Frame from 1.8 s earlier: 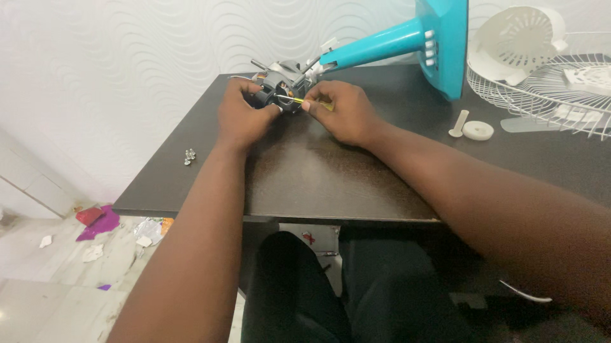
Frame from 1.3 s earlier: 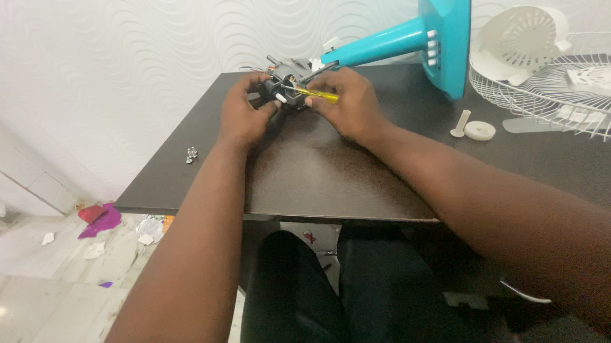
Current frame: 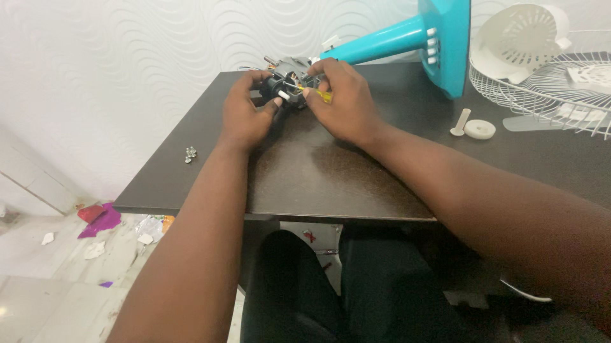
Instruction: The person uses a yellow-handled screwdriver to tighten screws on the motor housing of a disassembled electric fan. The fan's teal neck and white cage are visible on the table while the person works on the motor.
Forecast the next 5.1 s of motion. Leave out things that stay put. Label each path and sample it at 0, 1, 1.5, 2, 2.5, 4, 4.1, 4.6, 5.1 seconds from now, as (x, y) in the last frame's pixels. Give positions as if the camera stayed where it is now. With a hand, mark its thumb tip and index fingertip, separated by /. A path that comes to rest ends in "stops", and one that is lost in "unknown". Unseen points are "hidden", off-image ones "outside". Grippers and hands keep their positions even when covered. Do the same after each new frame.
yellow-handled screwdriver: (307, 91) (307, 91) (307, 93) (305, 105) (302, 109) stops
left hand: (279, 102)/(267, 75) (281, 104)/(268, 76) (283, 103)/(270, 74) (272, 91)/(263, 84) (266, 82)/(264, 81) (266, 89)/(265, 80) stops
right hand: (308, 91)/(310, 71) (309, 97)/(308, 71) (313, 102)/(310, 79) (300, 107)/(310, 101) (299, 112)/(307, 105) (300, 116)/(298, 88) (297, 115)/(299, 88) stops

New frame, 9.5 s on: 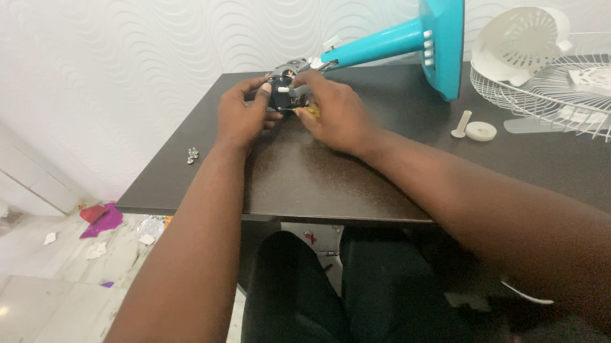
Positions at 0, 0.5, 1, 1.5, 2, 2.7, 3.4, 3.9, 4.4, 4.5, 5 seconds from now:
left hand: (268, 86)/(269, 79) (267, 86)/(269, 77) (267, 87)/(269, 79) (267, 87)/(268, 79) (268, 85)/(263, 75) (282, 94)/(285, 87) (270, 82)/(262, 72) (269, 77)/(259, 88) stops
right hand: (300, 113)/(297, 82) (298, 113)/(294, 78) (300, 116)/(297, 83) (301, 119)/(291, 83) (299, 118)/(299, 85) (310, 107)/(315, 88) (305, 111)/(310, 91) (302, 112)/(306, 92) (302, 118)/(297, 86) stops

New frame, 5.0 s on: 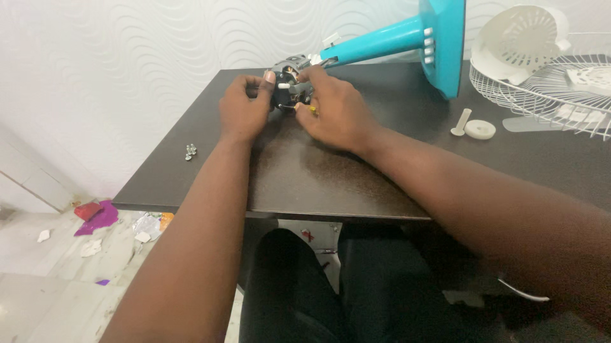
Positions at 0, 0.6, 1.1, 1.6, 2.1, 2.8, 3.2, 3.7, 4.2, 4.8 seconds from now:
yellow-handled screwdriver: (303, 108) (301, 111) (302, 109) (302, 109) (303, 108) (301, 108) (302, 109) (302, 109) (312, 98) (309, 93)
left hand: (272, 75)/(261, 86) (272, 76)/(264, 88) (272, 76)/(264, 87) (272, 76)/(264, 87) (272, 75)/(264, 88) (271, 75)/(263, 87) (272, 76)/(263, 88) (271, 78)/(263, 89) (291, 101)/(283, 84) (257, 96)/(257, 81)
right hand: (301, 109)/(302, 80) (305, 116)/(302, 84) (305, 111)/(300, 76) (305, 108)/(300, 72) (307, 110)/(299, 64) (304, 112)/(292, 62) (302, 111)/(301, 75) (304, 116)/(294, 72) (314, 103)/(315, 76) (313, 97)/(315, 79)

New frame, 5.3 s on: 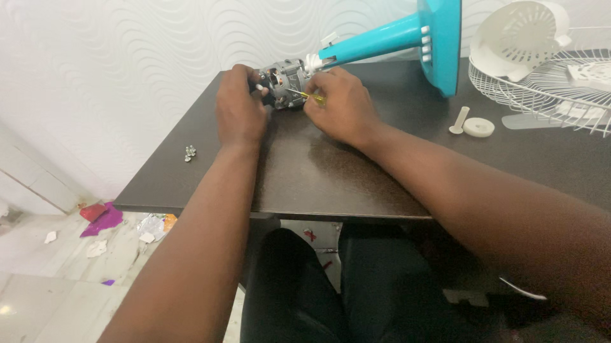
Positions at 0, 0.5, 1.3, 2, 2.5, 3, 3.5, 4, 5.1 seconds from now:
yellow-handled screwdriver: (307, 95) (303, 106) (302, 111) (301, 110) (301, 111) (302, 112) (302, 114) (301, 115) (301, 109)
left hand: (260, 91)/(253, 79) (254, 63)/(253, 76) (263, 83)/(259, 89) (266, 81)/(260, 89) (270, 77)/(261, 92) stops
right hand: (311, 103)/(312, 91) (306, 107)/(309, 99) (304, 107)/(308, 103) (302, 110)/(303, 94) (305, 112)/(301, 83) (303, 119)/(301, 87) (299, 117)/(293, 80) (303, 112)/(300, 85) (305, 117)/(293, 80)

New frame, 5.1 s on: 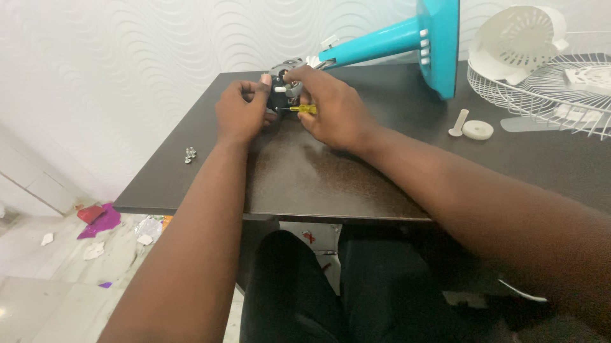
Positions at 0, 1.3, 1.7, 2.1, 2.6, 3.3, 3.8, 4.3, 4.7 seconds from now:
yellow-handled screwdriver: (299, 109) (308, 104) (309, 98) stops
left hand: (268, 76)/(260, 91) (281, 88)/(263, 87) (278, 94)/(260, 81) (281, 97)/(261, 82) (278, 94)/(261, 81) stops
right hand: (303, 116)/(291, 79) (308, 107)/(312, 98) (305, 105)/(308, 95) (304, 104)/(303, 93) (304, 101)/(304, 93) (307, 104)/(307, 91) (309, 102)/(302, 76) (310, 101)/(303, 69) (310, 96)/(308, 71)

